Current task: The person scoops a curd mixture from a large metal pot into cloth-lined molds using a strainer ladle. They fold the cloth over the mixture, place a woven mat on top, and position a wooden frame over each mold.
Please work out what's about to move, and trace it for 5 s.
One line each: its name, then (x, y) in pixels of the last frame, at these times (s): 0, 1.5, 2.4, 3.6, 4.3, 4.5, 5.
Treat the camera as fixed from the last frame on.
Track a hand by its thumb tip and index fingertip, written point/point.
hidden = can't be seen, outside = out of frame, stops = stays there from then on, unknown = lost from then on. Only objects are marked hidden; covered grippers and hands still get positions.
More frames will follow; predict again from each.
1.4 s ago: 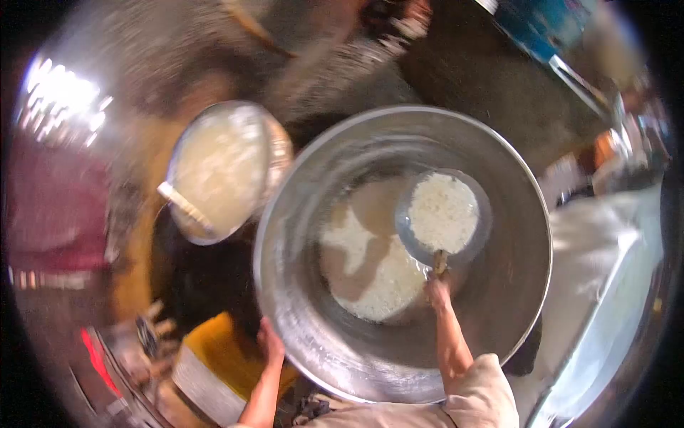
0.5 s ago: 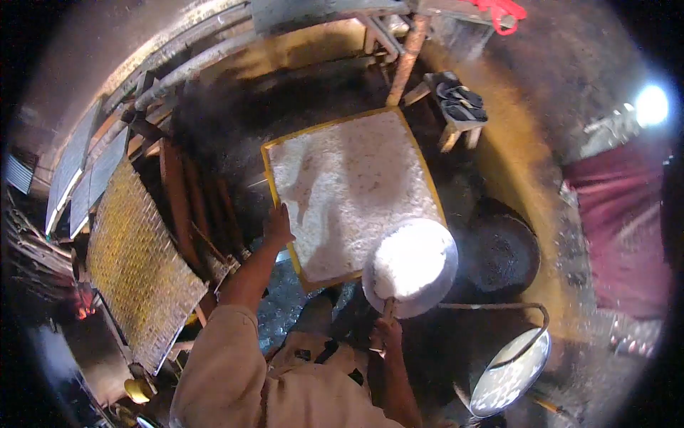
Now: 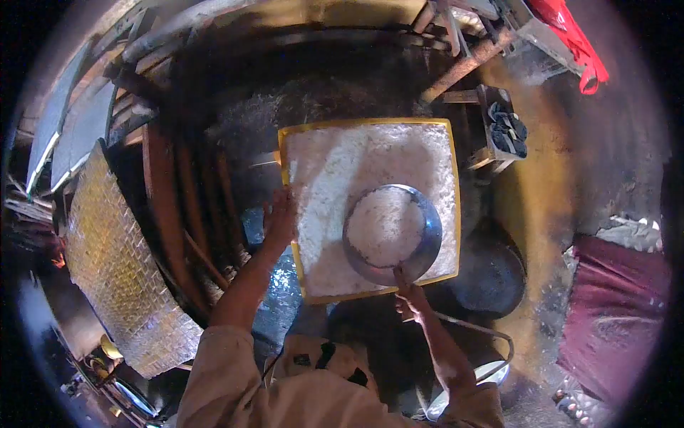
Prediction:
metal strainer ladle: (392, 235) outside hidden hidden hidden hidden hidden
yellow cloth: (369, 209) (369, 209) (369, 209) (386, 310) (409, 280) (390, 238) (382, 213)
left hand: (294, 225)/(289, 193) (286, 314)/(286, 309) (345, 277)/(340, 277) (300, 364)/(299, 358) (266, 309)/(250, 303) (248, 221)/(242, 214) (243, 178)/(240, 177)
right hand: (397, 293)/(400, 290) outside (443, 351)/(442, 349) (450, 298)/(451, 292) (543, 241)/(547, 236) (520, 197)/(526, 191) (502, 152)/(500, 148)

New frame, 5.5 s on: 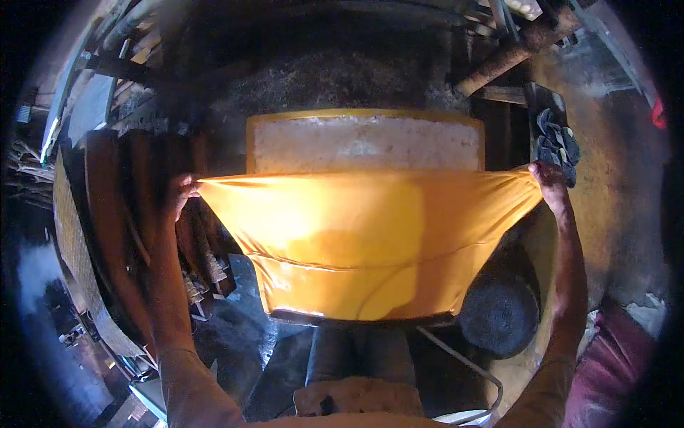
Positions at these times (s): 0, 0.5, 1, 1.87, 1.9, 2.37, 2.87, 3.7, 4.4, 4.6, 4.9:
yellow cloth: (363, 241) (364, 234) (369, 215) (374, 155) (375, 156) (374, 165) (366, 220) (481, 242) stops
woven bamboo mat: (80, 262) (80, 262) (80, 262) (80, 262) (80, 262) (80, 262) (80, 262) (80, 262) (183, 236) (346, 213) (365, 224)
left hand: (198, 182)/(201, 177) (215, 170)/(215, 168) (293, 95)/(291, 91) (298, 59)/(302, 64) (305, 65)/(307, 64) (220, 118)/(218, 119) (243, 273)/(241, 275) (249, 363)/(248, 357) (183, 398)/(178, 389) (251, 348)/(247, 342) (285, 309)/(277, 300)
right hand: (527, 170)/(530, 175) (516, 154)/(517, 147) (457, 104)/(458, 100) (449, 67)/(444, 68) (444, 71)/(441, 71) (518, 139)/(519, 120) (480, 274)/(481, 275) (305, 341)/(307, 339) (348, 398)/(347, 387) (429, 368)/(435, 359) (440, 327)/(450, 313)

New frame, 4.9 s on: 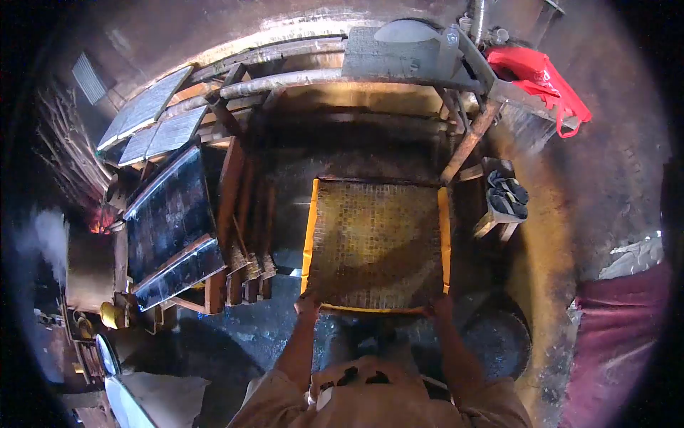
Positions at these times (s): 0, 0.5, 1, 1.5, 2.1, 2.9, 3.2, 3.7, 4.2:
yellow cloth: (445, 241) (445, 241) (445, 241) (445, 245) (446, 255) (425, 235) (392, 237) (321, 246) (319, 247)
woven bamboo mat: (377, 246) (378, 248) (361, 251) stops
left hand: (319, 296)/(315, 289) (312, 296)/(308, 291) (346, 265)/(345, 258) (458, 212)/(459, 207) (454, 217)/(452, 213) (394, 190)/(395, 184) (288, 270)/(285, 267) (287, 268)/(290, 267) (286, 260)/(289, 258)
right hand: (431, 298)/(436, 290) (438, 301)/(444, 296) (446, 321)/(443, 318) (437, 277)/(437, 278) (469, 275)/(464, 273) (410, 286)/(416, 278) (359, 291)/(359, 284) (299, 195)/(298, 189) (305, 209)/(306, 204)

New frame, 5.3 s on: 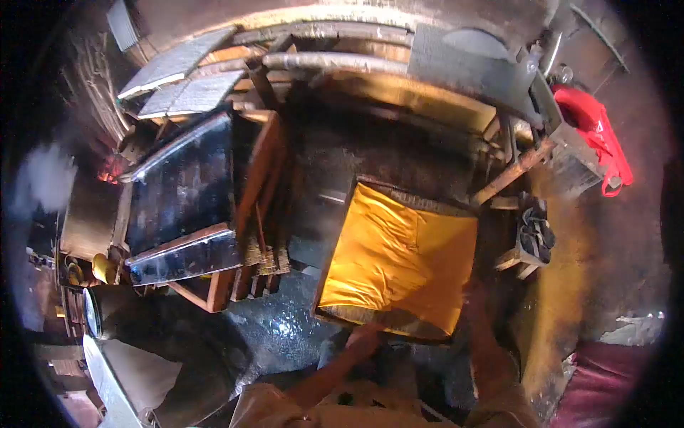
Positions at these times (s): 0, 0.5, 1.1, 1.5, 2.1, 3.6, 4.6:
black pressing board: (184, 203) (166, 219) (199, 276) (329, 325) (419, 270) (391, 268) (322, 333)
wooden mold frame with grid: (248, 203) (248, 203) (248, 203) (248, 203) (248, 203) (248, 203) (194, 210)
left hand: (376, 338)/(381, 329) (240, 378)/(237, 373) (145, 322)/(148, 320) (240, 349)/(238, 347) (324, 289)/(318, 293) (331, 292)/(320, 288) (204, 359)/(207, 355)
right hand: (471, 281)/(466, 281) (216, 239)/(233, 234) (287, 320)/(299, 309) (425, 385)/(428, 374) (476, 329)/(473, 329) (455, 321)/(457, 324) (204, 296)/(221, 278)

